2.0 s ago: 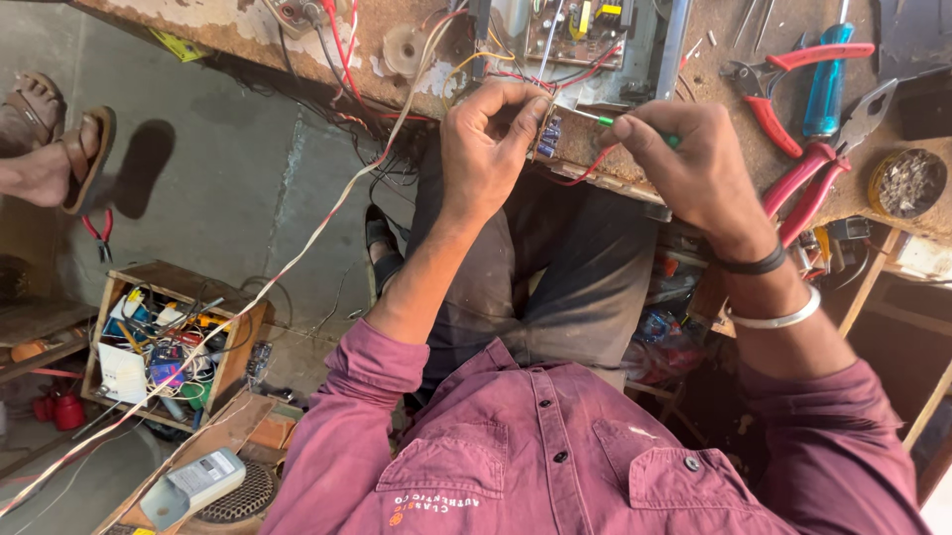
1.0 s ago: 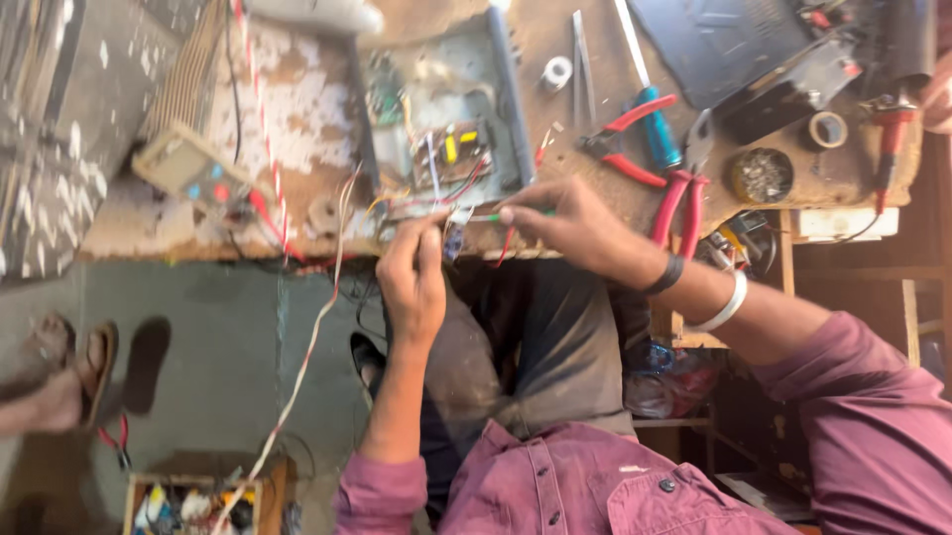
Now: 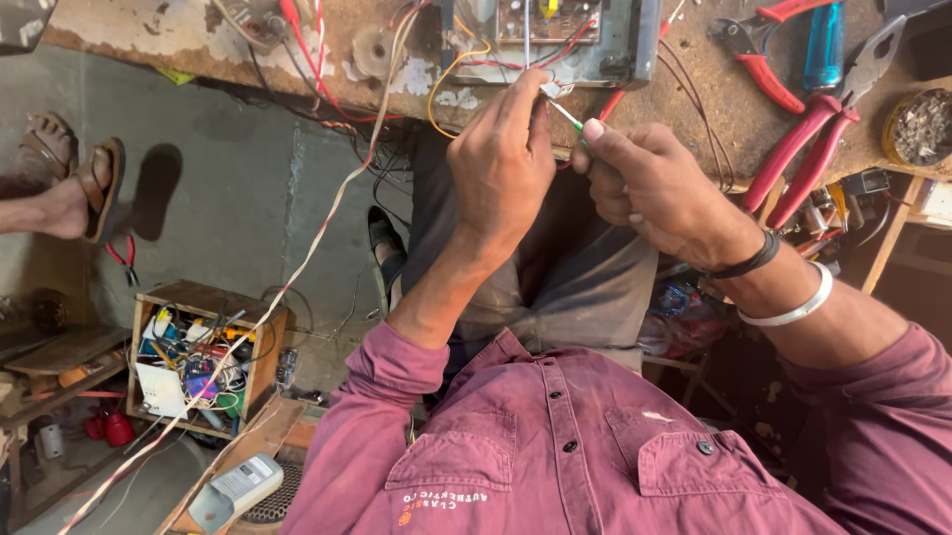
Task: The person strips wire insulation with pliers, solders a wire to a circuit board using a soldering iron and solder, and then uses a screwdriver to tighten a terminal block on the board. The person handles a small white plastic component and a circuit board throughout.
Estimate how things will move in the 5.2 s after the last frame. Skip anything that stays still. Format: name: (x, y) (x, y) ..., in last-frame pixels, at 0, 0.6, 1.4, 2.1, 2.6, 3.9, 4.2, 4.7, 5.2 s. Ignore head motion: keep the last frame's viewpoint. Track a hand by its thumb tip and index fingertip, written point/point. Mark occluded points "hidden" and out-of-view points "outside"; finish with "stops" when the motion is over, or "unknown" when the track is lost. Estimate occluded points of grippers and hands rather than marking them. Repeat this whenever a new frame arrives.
small green circuit board: hidden hidden hidden (567, 113) (531, 119) (543, 131) (533, 130) (543, 139) (542, 137)
green-handled screwdriver: (577, 126) (591, 127) (591, 134) (770, 150) (809, 59) stops
large red-handled combination pliers: (826, 119) (826, 119) (826, 119) (826, 119) (839, 121) (665, 76) (619, 87) (668, 93) (618, 106)
small silvery-white heat sink: (550, 89) (554, 92) (564, 102) (575, 127) (558, 144) (573, 150) (563, 148) (574, 159) (572, 159)
left hand: (545, 108)/(539, 70) (547, 109)/(540, 68) (551, 115)/(547, 78) (565, 124)/(564, 107) (535, 144)/(543, 148) (557, 162)/(556, 152) (556, 165)/(553, 152) (557, 152)/(564, 156) (555, 147)/(565, 155)
right hand: (596, 127)/(585, 173) (582, 142)/(615, 149) (595, 141)/(597, 141) (755, 134)/(773, 117) (778, 166)/(869, 130) (727, 17)/(693, 32) (649, 24)/(641, 18) (650, 51)/(729, 13) (599, 87)/outside

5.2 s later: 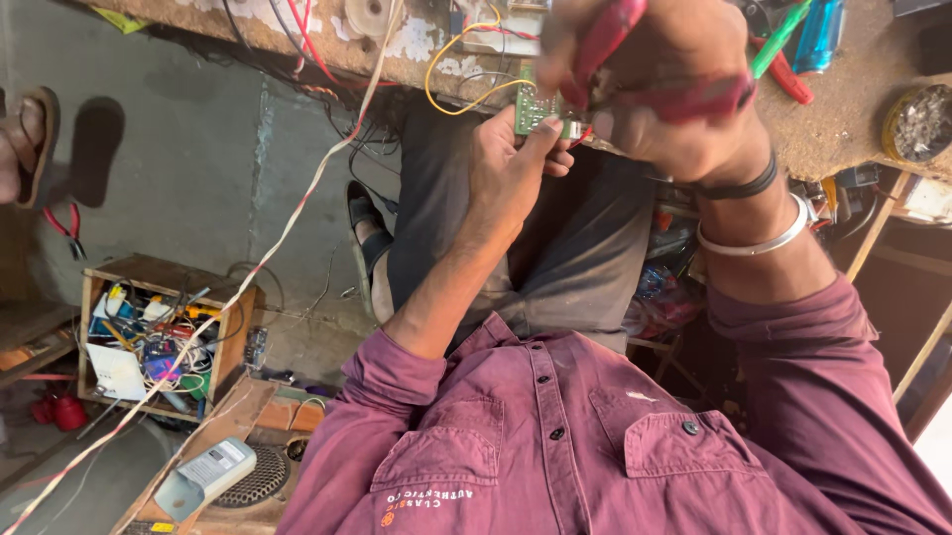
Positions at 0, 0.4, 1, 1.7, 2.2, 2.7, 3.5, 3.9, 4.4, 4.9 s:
small green circuit board: (538, 107) (537, 92) (549, 85) (545, 74) (559, 69) (569, 80) (552, 78) (556, 81) (565, 80) (564, 80)
large red-handled combination pliers: (617, 74) (664, 64) (901, 23) outside stops
small silvery-white heat sink: (570, 131) (567, 119) (581, 98) hidden hidden hidden (579, 128) (585, 130) stops
left hand: (553, 118)/(562, 126) (549, 107)/(561, 110) (556, 104)/(566, 104) (548, 99)/(561, 104) (560, 89)/(571, 99) (564, 96)/(575, 104) (551, 95)/(564, 105) (555, 98)/(570, 107) stops
right hand: (608, 53)/outside (618, 89)/outside outside (589, 106)/(600, 85) (617, 111)/(618, 83) (628, 104)/(635, 48) (594, 98)/(597, 62) (598, 105)/(597, 72) (600, 112)/(607, 81) (601, 105)/(605, 80)

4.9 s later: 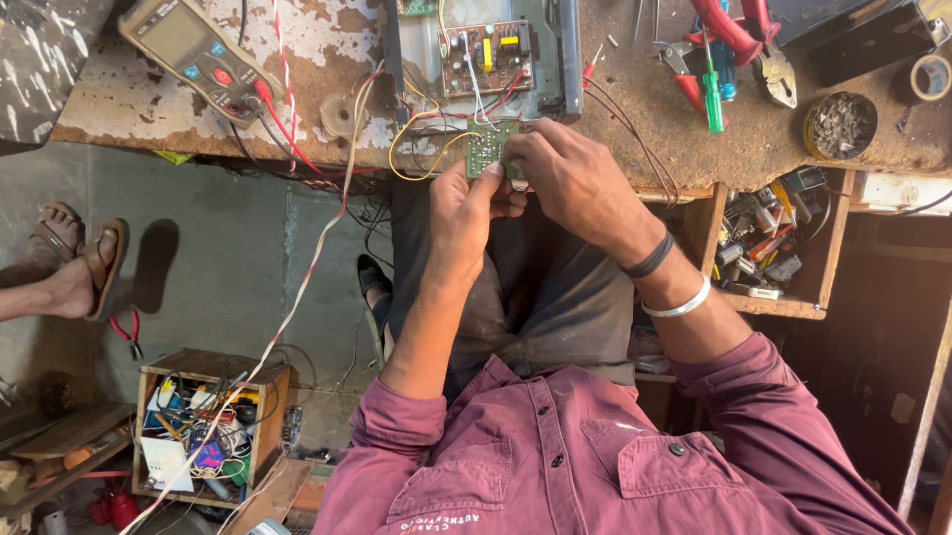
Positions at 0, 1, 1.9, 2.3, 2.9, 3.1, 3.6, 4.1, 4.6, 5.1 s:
small green circuit board: (492, 150) (473, 153) (501, 155) (503, 153) (504, 147) (507, 145) (512, 145) (508, 136) (513, 124) (526, 124)
small silvery-white heat sink: (519, 181) (525, 183) (536, 158) (539, 156) (536, 159) (535, 155) (543, 149) (547, 138) (561, 134) (655, 87)
left hand: (495, 163)/(507, 169) (485, 163)/(501, 169) (490, 166)/(502, 172) (488, 162)/(498, 172) (483, 151)/(501, 158) (484, 149)/(500, 151) (490, 149)/(512, 151) (493, 148)/(516, 147) (489, 144)/(518, 135) (500, 140)/(529, 131)
right hand: (520, 164)/(516, 146) (504, 159)/(497, 146) (528, 184)/(543, 106) (521, 180)/(532, 128) (521, 183)/(526, 149) (520, 179)/(524, 145) (525, 175)/(530, 131) (531, 167)/(535, 113) (566, 152)/(571, 110) (556, 157)/(560, 129)

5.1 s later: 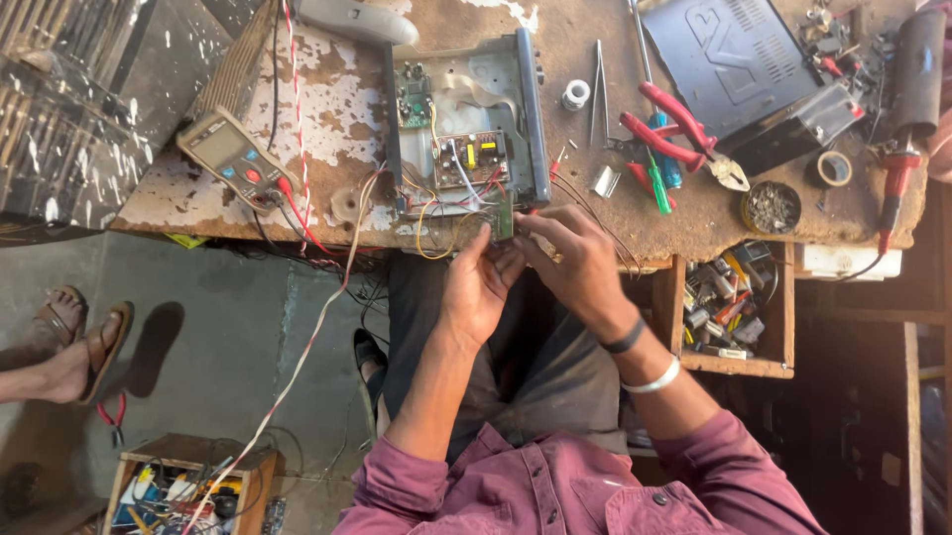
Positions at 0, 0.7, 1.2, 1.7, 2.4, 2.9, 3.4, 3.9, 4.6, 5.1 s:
small green circuit board: (501, 217) (491, 232) (479, 222) (461, 233) (468, 229) (466, 227) (471, 223) (484, 221) stops
left hand: (482, 230)/(506, 223) (472, 234)/(505, 241) (465, 246)/(488, 257) (458, 239)/(445, 224) (462, 231)/(452, 223) (462, 227)/(453, 224) (478, 227)/(465, 205) (483, 223)/(480, 199) stops
right hand: (526, 241)/(527, 219) (568, 215)/(577, 174) (483, 250)/(486, 199) (489, 239)/(483, 204) (477, 227)/(487, 208) (475, 225)/(491, 213) (489, 223)/(493, 208) stops

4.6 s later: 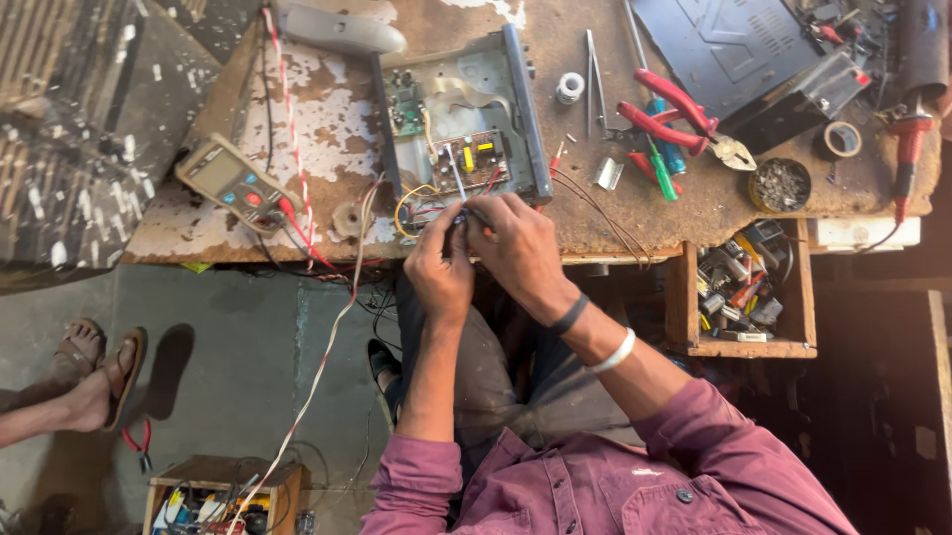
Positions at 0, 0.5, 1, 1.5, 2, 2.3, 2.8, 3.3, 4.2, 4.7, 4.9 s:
small green circuit board: (463, 220) (469, 218) (476, 236) (476, 227) stops
left hand: (460, 222)/(454, 200) (464, 221)/(458, 201) (460, 249)/(450, 223) (461, 248)/(467, 221) (479, 250)/(447, 207) (476, 246)/(445, 204) (480, 243)/(450, 201) (482, 249)/(456, 207) (482, 242)/(456, 193) (482, 244)/(456, 197) (478, 248)/(449, 205)
right hand: (471, 222)/(475, 202) (474, 224)/(480, 206) (490, 232)/(492, 214) (494, 241)/(496, 229) (490, 246)/(490, 217) (485, 239)/(484, 216) (489, 239)/(483, 219) stops

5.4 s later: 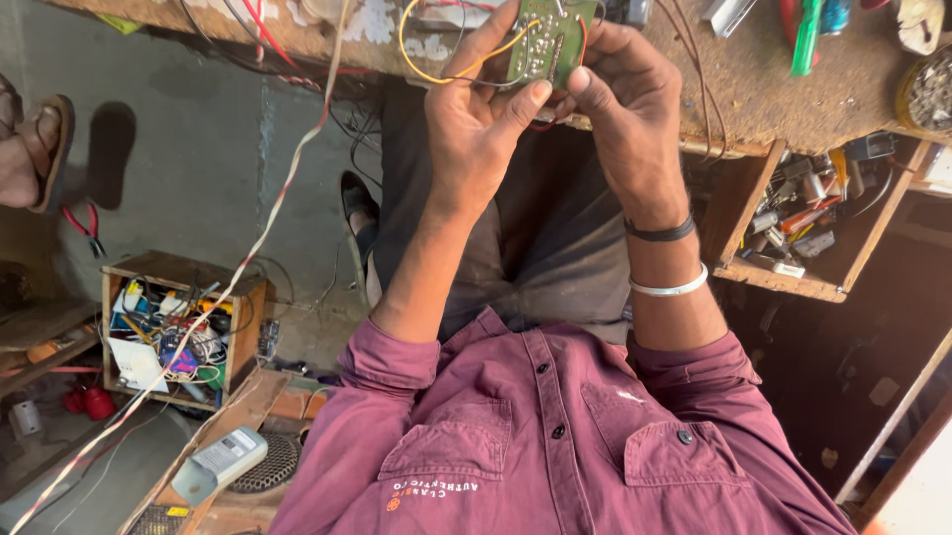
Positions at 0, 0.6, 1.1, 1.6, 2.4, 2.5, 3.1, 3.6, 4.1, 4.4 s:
small green circuit board: (549, 43) (548, 58) (548, 60) (552, 60) (552, 61) (551, 61) (551, 61) (546, 63) (549, 69) (549, 72)
left hand: (544, 86)/(514, 12) (545, 87)/(528, 42) (540, 91)/(525, 38) (544, 95)/(526, 37) (540, 99)/(525, 30) (539, 98)/(524, 28) (538, 100)/(519, 29) (537, 100)/(516, 36) (536, 103)/(519, 42) (536, 106)/(523, 46)
right hand: (570, 71)/(570, 34) (588, 74)/(581, 52) (569, 72)/(580, 54) (569, 71)/(567, 57) (574, 69)/(572, 62) (575, 69)/(574, 64) (567, 73)/(564, 67) (570, 72)/(568, 58) (570, 76)/(570, 64) (569, 77)/(569, 74)

